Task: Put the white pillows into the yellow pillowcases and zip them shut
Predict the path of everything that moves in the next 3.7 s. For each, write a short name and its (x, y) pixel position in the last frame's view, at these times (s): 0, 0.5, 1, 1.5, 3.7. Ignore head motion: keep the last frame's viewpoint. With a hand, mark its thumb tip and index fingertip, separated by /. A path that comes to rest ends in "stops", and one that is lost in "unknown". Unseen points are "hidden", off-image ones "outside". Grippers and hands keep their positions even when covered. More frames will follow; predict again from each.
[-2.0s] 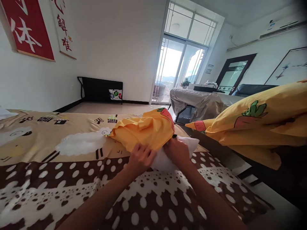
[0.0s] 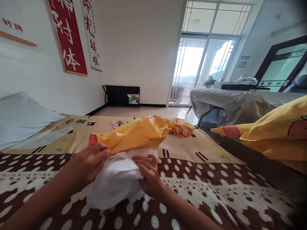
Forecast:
white pillow: (120, 178) (93, 189) (97, 190) (102, 187) (179, 113)
yellow pillowcase with carrot print: (132, 135) (129, 135) (121, 135) (127, 133) (173, 83)
left hand: (105, 158)/(110, 157) (115, 132)/(110, 138) (94, 116)/(83, 118) (111, 157)/(115, 150) (126, 78)/(127, 85)
right hand: (138, 173)/(131, 169) (108, 192)/(108, 194) (111, 201)/(112, 199) (121, 190)/(114, 190) (141, 96)/(144, 86)

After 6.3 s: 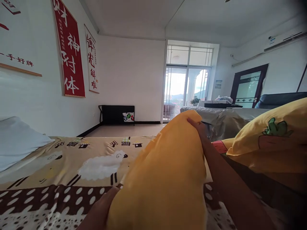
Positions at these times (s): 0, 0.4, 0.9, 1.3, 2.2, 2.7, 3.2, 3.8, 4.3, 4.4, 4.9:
white pillow: hidden (108, 189) (117, 171) (121, 163) (119, 157) hidden hidden hidden (135, 164) (134, 161) (136, 184)
yellow pillowcase with carrot print: (163, 176) (146, 155) (137, 171) (132, 182) (137, 179) (143, 169) (134, 191) (136, 193) (138, 196) (135, 197) (139, 158)
left hand: (121, 220)/(127, 193) (75, 133)/(69, 129) unknown
right hand: (187, 119)/(188, 122) (192, 112)/(195, 112) unknown

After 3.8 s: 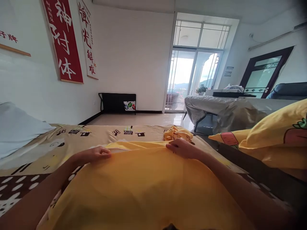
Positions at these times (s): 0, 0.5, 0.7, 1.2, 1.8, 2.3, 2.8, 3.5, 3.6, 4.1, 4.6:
white pillow: hidden (140, 154) (140, 152) (142, 174) hidden hidden (148, 188) (128, 212) (122, 206) (119, 210) (118, 217)
yellow pillowcase with carrot print: (144, 185) (145, 186) (143, 188) (145, 148) (146, 161) (145, 171) (152, 156) (170, 165) (172, 166) (173, 167) (173, 170)
left hand: (114, 151)/(110, 159) (114, 145)/(112, 149) (107, 135)/(105, 138) (108, 166)/(108, 166) (80, 162)/(79, 137) (118, 147)/(114, 141) (98, 148)/(100, 145) (102, 144)/(106, 142) (89, 142)/(93, 138) (93, 137)/(91, 130) (84, 134)/(87, 135)
right hand: (166, 142)/(174, 150) (172, 161)/(168, 156) (177, 145)/(175, 144) (178, 159)/(174, 159) (221, 149)/(215, 134) (171, 144)/(170, 145) (212, 129)/(211, 129) (114, 151)/(119, 140) (123, 142)/(128, 137) (114, 145)/(106, 137) (115, 143)/(113, 144)

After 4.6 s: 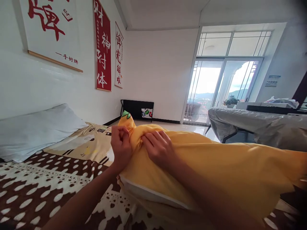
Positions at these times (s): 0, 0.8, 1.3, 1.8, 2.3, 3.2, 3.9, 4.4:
white pillow: (149, 197) (152, 199) (154, 197) (151, 199) (153, 194) (154, 193) (154, 191) (168, 192)
yellow pillowcase with carrot print: (197, 171) (194, 175) (191, 173) (193, 174) (196, 175) (200, 174) (194, 172) (172, 161)
left hand: (125, 130)/(127, 132) (142, 141)/(142, 142) (138, 140)/(132, 121) (150, 138)/(141, 116) (140, 136)/(138, 121) (149, 133)/(150, 122) (137, 134)/(137, 124) (134, 128)/(134, 129)
right hand: (147, 141)/(144, 142) (153, 131)/(152, 128) (160, 128)/(158, 134) (159, 140)/(156, 140) (166, 141)/(162, 140) (162, 145)/(160, 142) (161, 146)/(158, 145) (212, 136)/(215, 132)

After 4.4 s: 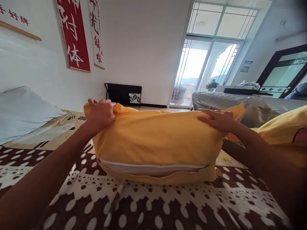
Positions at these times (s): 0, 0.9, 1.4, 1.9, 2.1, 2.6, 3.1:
white pillow: (151, 170) (151, 174) (151, 172) (139, 167) (141, 155) (144, 129) hidden
yellow pillowcase with carrot print: (156, 142) (161, 141) (161, 132) (144, 139) (146, 136) (144, 150) (150, 140)
left hand: (115, 112)/(115, 113) (102, 113)/(102, 112) (97, 89)/(90, 84) (106, 107)/(99, 107) (106, 107)/(101, 104) (121, 134)/(118, 137) (118, 137)/(116, 140)
right hand: (194, 115)/(197, 112) (228, 107)/(231, 112) (248, 100)/(250, 106) (205, 110)/(208, 112) (195, 113)/(195, 108) (166, 133)/(167, 133) (153, 103)/(154, 110)

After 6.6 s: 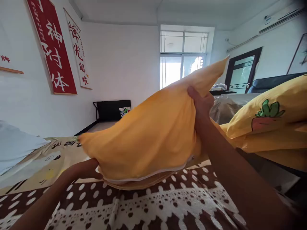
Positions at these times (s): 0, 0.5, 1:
yellow pillowcase with carrot print: (149, 137) (133, 127) (145, 136)
left hand: (100, 170)/(104, 160) (110, 123)/(104, 98) (125, 123)/(124, 121)

